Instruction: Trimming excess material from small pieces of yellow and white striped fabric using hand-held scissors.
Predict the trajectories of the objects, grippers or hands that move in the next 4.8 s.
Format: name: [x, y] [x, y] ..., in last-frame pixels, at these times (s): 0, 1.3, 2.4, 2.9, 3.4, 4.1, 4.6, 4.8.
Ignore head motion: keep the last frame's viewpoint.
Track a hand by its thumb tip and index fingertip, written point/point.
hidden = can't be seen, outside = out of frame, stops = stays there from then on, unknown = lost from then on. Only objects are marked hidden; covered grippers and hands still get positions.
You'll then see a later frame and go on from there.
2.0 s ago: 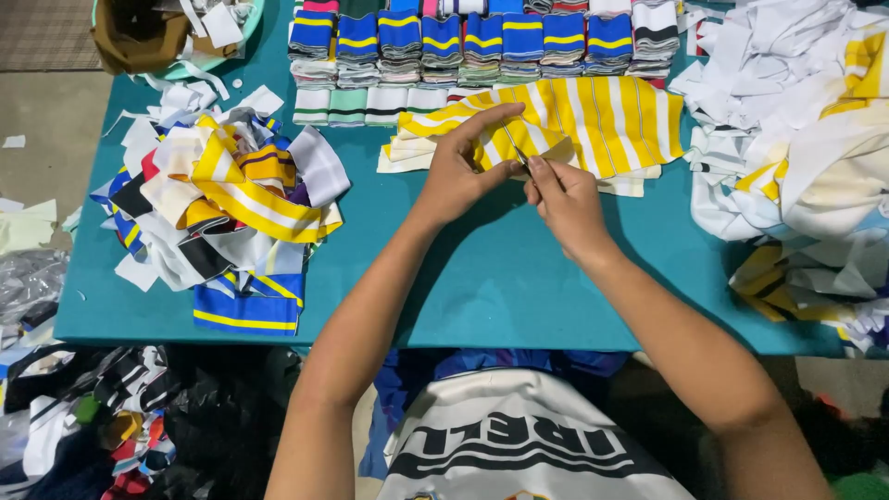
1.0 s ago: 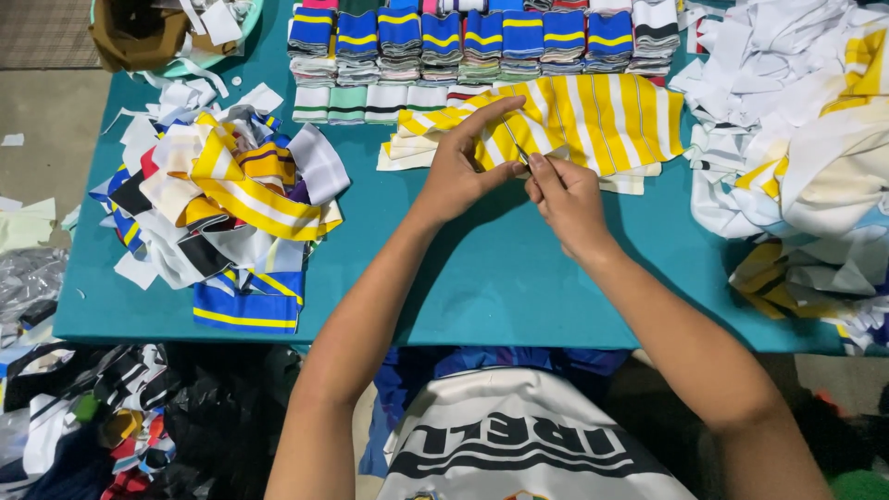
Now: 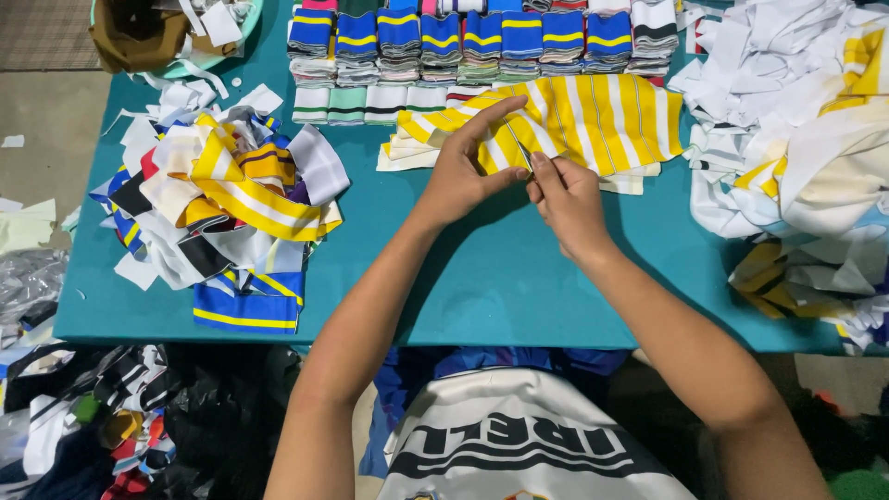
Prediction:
yellow and white striped fabric: [563, 121] [563, 123] [561, 123] [557, 113] [547, 124] [543, 137] [540, 141] [557, 124]
small scissors: [528, 160] [534, 169] [534, 170] [559, 160] [598, 133] [599, 142] [639, 109] [699, 78]
left hand: [527, 171]/[523, 96] [533, 191]/[534, 103] [537, 202]/[544, 104] [469, 106]/[486, 80] [497, 159]/[497, 85] [471, 148]/[479, 105] [499, 151]/[512, 112] [492, 124]/[502, 85]
right hand: [533, 148]/[530, 198] [536, 147]/[533, 195] [537, 146]/[536, 197] [533, 158]/[548, 163] [581, 138]/[568, 117] [577, 168]/[582, 136] [632, 126]/[607, 112] [685, 96]/[697, 42]

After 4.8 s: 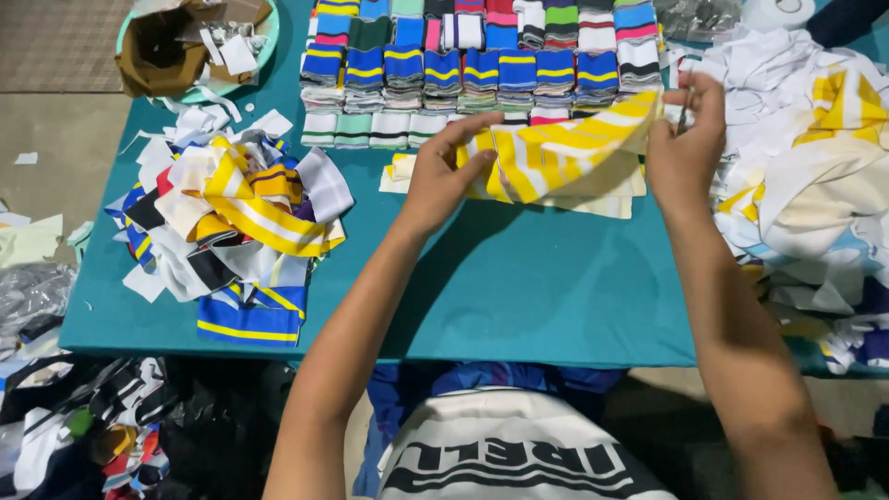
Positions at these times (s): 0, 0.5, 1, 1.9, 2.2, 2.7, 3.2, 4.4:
small scissors: [682, 114] [554, 172] [531, 200] [528, 189] [529, 188] [529, 188] stops
left hand: [491, 152]/[501, 117] [497, 175]/[502, 122] [503, 174]/[492, 106] [518, 197]/[511, 121] [519, 195]/[512, 120] [518, 194]/[506, 114] [520, 197]/[511, 117] [525, 214]/[522, 124]
right hand: [670, 130]/[679, 82] [538, 169]/[530, 166] [541, 167]/[506, 208] [534, 170]/[522, 217] [534, 169]/[523, 214] [535, 166]/[525, 215] stops

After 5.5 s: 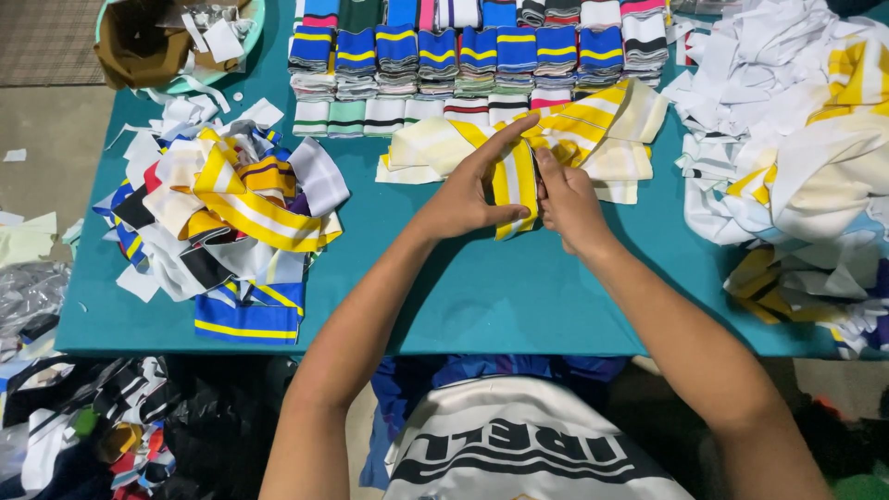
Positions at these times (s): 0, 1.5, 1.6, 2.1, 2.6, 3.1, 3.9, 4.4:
yellow and white striped fabric: [551, 137] [535, 116] [547, 105] [534, 155] [556, 152] [548, 159] [560, 145] [560, 144]
small scissors: [538, 175] [682, 109] [706, 109] [669, 132] [677, 124] [686, 114] [524, 177] [526, 175]
left hand: [528, 221]/[536, 116] [412, 100]/[397, 65] [425, 105]/[404, 62] [427, 125]/[439, 87] [494, 176]/[498, 140] [491, 158]/[491, 124] [506, 170]/[499, 109] [512, 176]/[502, 111]
right hand: [540, 146]/[535, 195] [672, 98]/[667, 90] [701, 94]/[692, 81] [664, 153]/[652, 132] [691, 100]/[681, 68] [656, 125]/[668, 99] [528, 163]/[509, 177] [529, 158]/[517, 182]

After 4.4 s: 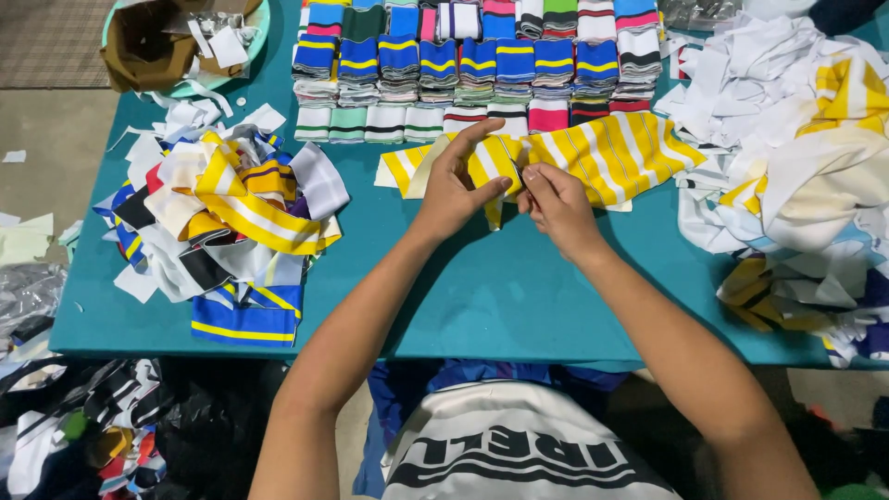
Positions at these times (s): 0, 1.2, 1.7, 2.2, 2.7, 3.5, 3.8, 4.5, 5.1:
left hand: [512, 184]/[502, 121] [519, 193]/[510, 123] [517, 191]/[505, 118] [522, 202]/[519, 125] [522, 203]/[519, 125] [524, 209]/[523, 126] [524, 212]/[525, 127] [519, 218]/[527, 125] [519, 222]/[528, 126]
right hand: [528, 167]/[516, 190] [530, 168]/[517, 190] [527, 168]/[518, 195] [530, 166]/[521, 193] [530, 166]/[520, 191] [531, 166]/[527, 194] [531, 165]/[529, 197] stops

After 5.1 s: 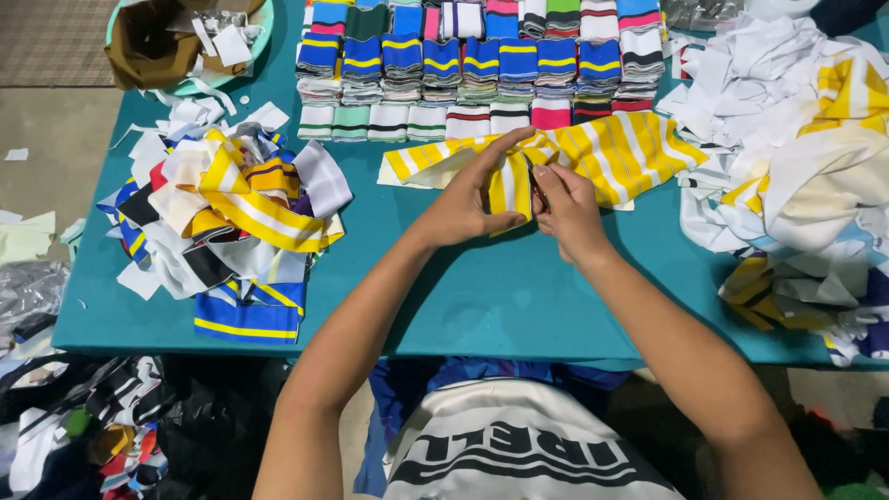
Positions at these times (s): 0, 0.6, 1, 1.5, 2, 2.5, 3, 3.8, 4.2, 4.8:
yellow and white striped fabric: [560, 149] [533, 161] [507, 148] [513, 169] [524, 163] [527, 186] [515, 162] [528, 153] [535, 153] [536, 152]
small scissors: [535, 186] [563, 160] [619, 156] [635, 170] [666, 153] [633, 140] [559, 168] [516, 173] [525, 183] [524, 183]
left hand: [522, 221]/[533, 124] [453, 122]/[463, 99] [419, 129]/[404, 76] [404, 159]/[410, 122] [422, 158]/[425, 122] [479, 190]/[479, 146] [482, 138]/[449, 78] [507, 167]/[491, 100] [517, 184]/[511, 113] [518, 188]/[510, 115]
right hand: [535, 165]/[535, 199] [535, 183]/[561, 154] [591, 152]/[587, 146] [606, 171]/[609, 157] [658, 171]/[628, 131] [619, 185]/[631, 128] [542, 191]/[551, 164] [529, 163]/[521, 207] stops

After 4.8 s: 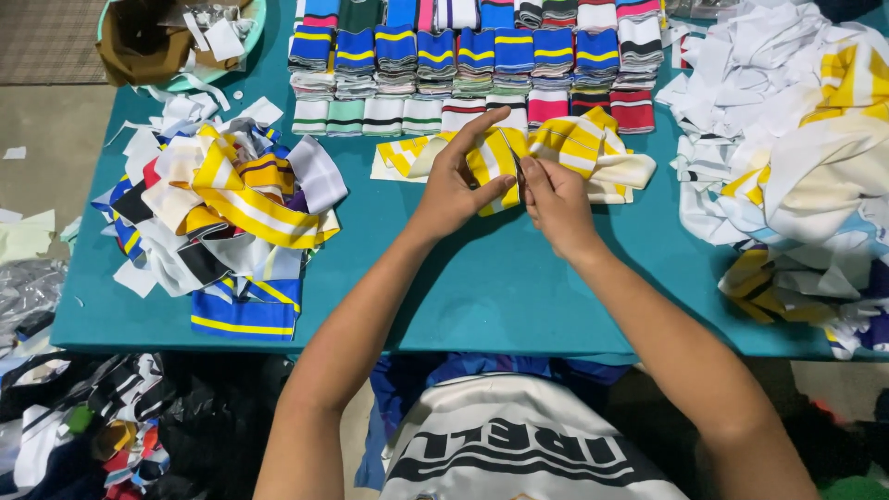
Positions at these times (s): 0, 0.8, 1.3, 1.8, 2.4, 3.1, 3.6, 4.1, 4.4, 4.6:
yellow and white striped fabric: [532, 144] [532, 144] [530, 144] [527, 145] [507, 151] [516, 141] [514, 163] [539, 138] [527, 169] [520, 166]
small scissors: [521, 176] [525, 179] [528, 172] [527, 174] [568, 146] [623, 138] [616, 153] [687, 128] [622, 158] [629, 137]
left hand: [515, 182]/[505, 107] [522, 190]/[513, 112] [523, 197]/[516, 113] [523, 201]/[520, 111] [444, 121]/[455, 94] [441, 155]/[442, 108] [459, 168]/[465, 143] [459, 177]/[467, 131] [477, 199]/[486, 180] [461, 179]/[465, 152]
right hand: [525, 152]/[522, 197] [530, 152]/[524, 192] [532, 147]/[526, 190] [534, 152]/[525, 187] [545, 164]/[563, 134] [624, 154]/[619, 133] [598, 200]/[603, 146] [670, 147]/[672, 105] [597, 185]/[602, 140] [616, 143]/[613, 131]

